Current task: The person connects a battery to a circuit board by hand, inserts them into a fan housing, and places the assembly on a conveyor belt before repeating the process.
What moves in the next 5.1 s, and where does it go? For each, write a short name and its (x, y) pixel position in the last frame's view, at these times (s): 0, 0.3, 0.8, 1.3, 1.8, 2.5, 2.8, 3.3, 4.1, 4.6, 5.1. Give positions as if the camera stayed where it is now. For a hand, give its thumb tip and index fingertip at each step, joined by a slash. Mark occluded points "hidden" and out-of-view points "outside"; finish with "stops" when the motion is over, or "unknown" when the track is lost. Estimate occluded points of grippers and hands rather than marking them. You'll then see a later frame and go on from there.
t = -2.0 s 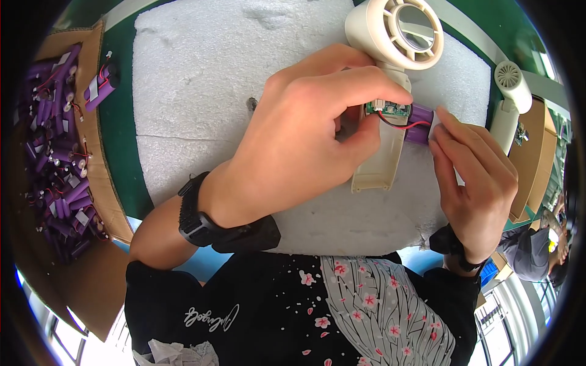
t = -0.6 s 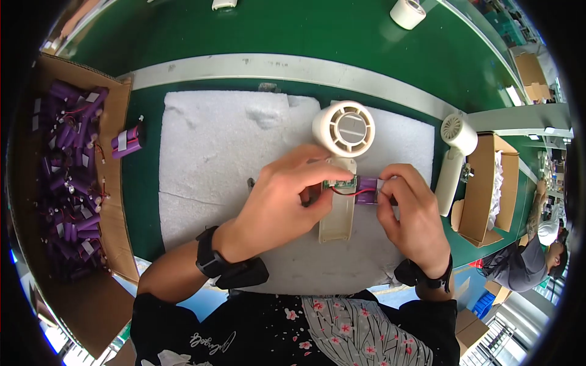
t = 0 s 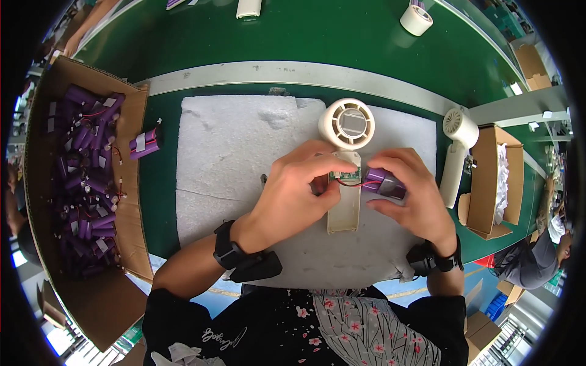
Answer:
cream handheld fan housing: (345, 162) (337, 155) (336, 156) (342, 157) (350, 159) (354, 159) (360, 157) (366, 156) (361, 153) (369, 123) (363, 4)
purple battery pack: (385, 184) (375, 211) (383, 213) (389, 219) (361, 222) (358, 216) (361, 213) (364, 212) (358, 201) (369, 163) (371, 20)
left hand: (331, 185)/(349, 169) (323, 177)/(345, 158) (332, 185)/(345, 162) (328, 185)/(346, 163) (335, 187)/(351, 167) (327, 185)/(349, 165) (327, 182)/(352, 164) (337, 186)/(356, 166) (336, 198)/(354, 158) (339, 165)/(344, 123) (198, 97)/(181, 70)
right hand: (374, 201)/(375, 162) (371, 225)/(362, 187) (390, 246)/(364, 165) (393, 264)/(364, 183) (361, 249)/(351, 196) (363, 239)/(355, 205) (360, 234)/(356, 202) (355, 233)/(361, 209) (349, 228)/(344, 181) (355, 194)/(352, 150) (454, 150)/(473, 121)

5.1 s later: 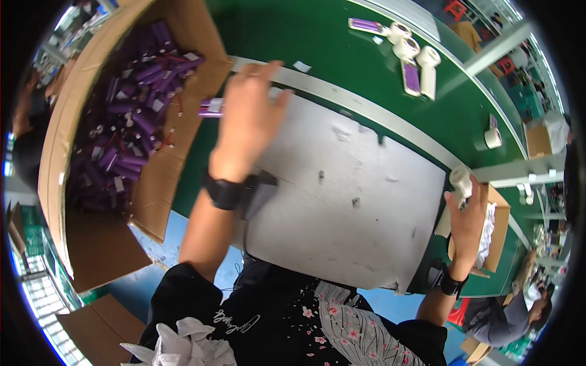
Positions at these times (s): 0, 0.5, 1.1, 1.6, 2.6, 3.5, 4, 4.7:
cream handheld fan housing: (456, 194) (458, 191) (390, 186) (383, 180) (388, 185) (388, 185) stops
purple battery pack: (214, 108) (217, 96) (419, 199) (410, 212) (391, 230) (394, 226) (414, 215) (406, 222)
small green circuit board: hidden hidden hidden (349, 189) (356, 218) (355, 211) (354, 207) (359, 201)
left hand: (284, 92)/(279, 64) (232, 90)/(230, 87) (425, 187)/(428, 177) (359, 197)/(369, 185) (363, 209)/(382, 196) (366, 204)/(382, 200) (365, 205)/(373, 200) (363, 206)/(369, 198)
right hand: (455, 195)/(473, 175) (457, 211)/(469, 185) (405, 208)/(418, 172) (384, 211)/(405, 206) (375, 218)/(392, 215) (380, 212)/(392, 212) (387, 209)/(400, 200) (377, 216)/(384, 207)

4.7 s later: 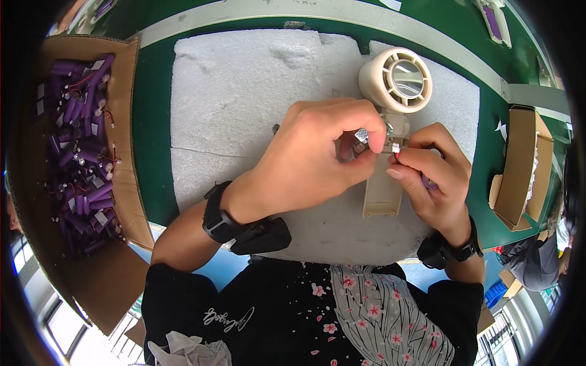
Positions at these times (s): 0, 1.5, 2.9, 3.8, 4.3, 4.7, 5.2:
purple battery pack: (430, 176) (418, 168) (424, 174) (423, 174) (427, 159) stops
small green circuit board: (364, 135) (374, 133) (383, 145) (395, 138) stops
left hand: (362, 157)/(366, 148) (366, 164)/(389, 127) (364, 160)/(386, 144) (367, 150)/(409, 127) (364, 143)/(400, 120) (367, 145)/(394, 130) (367, 144)/(392, 131)
right hand: (385, 171)/(394, 157) (383, 171)/(386, 159) (390, 168)/(395, 166) (392, 170)/(400, 160) (395, 151)/(413, 123) (393, 148)/(405, 115) (392, 149)/(398, 117)

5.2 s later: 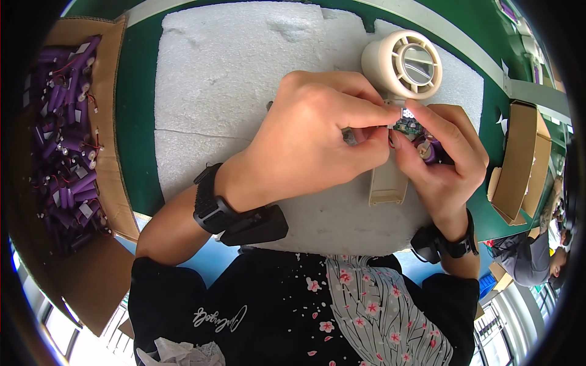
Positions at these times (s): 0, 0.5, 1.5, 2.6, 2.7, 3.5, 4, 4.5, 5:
cream handheld fan housing: (396, 108) (395, 109) (395, 110) (395, 113) (396, 113) (391, 107) (373, 81) (378, 89) (371, 86)
purple battery pack: (429, 149) (434, 144) (441, 151) (435, 154) (435, 154) (444, 166) (419, 124) stops
small green circuit board: (406, 124) (397, 118) (394, 127) (392, 131) (393, 131) (389, 126) (371, 99) (376, 108) (369, 104)
left hand: (371, 128)/(400, 115) (376, 139)/(405, 113) (371, 145)/(391, 111) (375, 145)/(390, 110) (376, 144)/(391, 109) (365, 133)/(401, 119) (348, 114)/(382, 94) (356, 115)/(386, 98) (350, 116)/(381, 97)
right hand: (396, 135)/(407, 101) (395, 133)/(408, 103) (402, 138)/(405, 116) (399, 135)/(405, 118) (399, 135)/(405, 117) (420, 175)/(422, 119) (432, 141)/(435, 129) (419, 153)/(420, 139) (418, 150)/(421, 137)

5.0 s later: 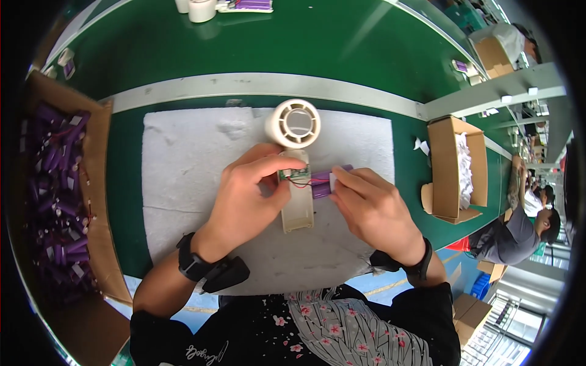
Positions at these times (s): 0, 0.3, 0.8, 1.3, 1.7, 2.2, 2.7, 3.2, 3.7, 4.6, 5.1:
purple battery pack: (331, 181) (335, 182) (334, 183) (332, 183) (334, 181) (335, 183) (331, 183) (329, 176) (329, 181) (344, 217) (338, 221)
small green circuit board: (295, 173) (299, 172) (299, 170) (299, 168) (299, 168) (301, 170) (300, 168) (297, 171) (298, 171) (304, 172) (307, 175)
white tape backing paper: (333, 181) (336, 181) (340, 180) (341, 177) (345, 174) (347, 177) (346, 176) (440, 145) hidden hidden hidden
left hand: (283, 185)/(302, 166) (286, 182)/(304, 165) (289, 179)/(305, 161) (290, 178)/(306, 162) (289, 177)/(305, 159) (291, 177)/(308, 160) (291, 177)/(309, 160) (292, 178)/(307, 162) (290, 176)/(305, 159) (294, 184)/(304, 164) (298, 186)/(308, 165)
right hand: (343, 197)/(341, 186) (344, 199)/(342, 189) (347, 191)/(345, 183) (344, 195)/(343, 189) (352, 188)/(352, 183) (366, 179)/(369, 171) (348, 184)/(348, 180) (448, 155)/(448, 152) (341, 190)/(327, 159) (364, 257)/(322, 188) (355, 264)/(325, 191)

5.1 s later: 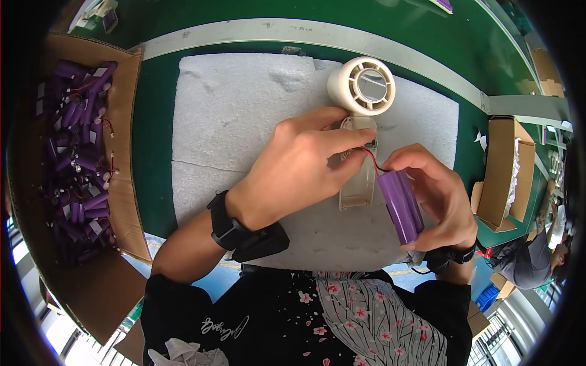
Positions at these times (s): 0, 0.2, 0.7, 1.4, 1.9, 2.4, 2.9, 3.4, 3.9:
cream handheld fan housing: (360, 127) (361, 128) (361, 128) (360, 128) (362, 127) (361, 127) (366, 132) (366, 129) (371, 91)
purple battery pack: (400, 207) (384, 208) (362, 189) (361, 186) (360, 183) (356, 180) (355, 177) (356, 180) (364, 140)
left hand: (355, 155)/(371, 134) (352, 154)/(369, 135) (347, 154)/(368, 135) (347, 152)/(369, 137) (351, 154)/(373, 138) (349, 175)/(370, 138) (354, 173)/(376, 138) (353, 171)/(373, 136) (356, 140)/(368, 96)
right hand: (401, 255)/(387, 168) (388, 251)/(379, 172) (364, 218)/(366, 163) (366, 219)/(369, 179) (366, 214)/(370, 174) (370, 215)/(369, 176) (368, 214)/(365, 154) (368, 213)/(365, 162) (376, 158)/(383, 108)

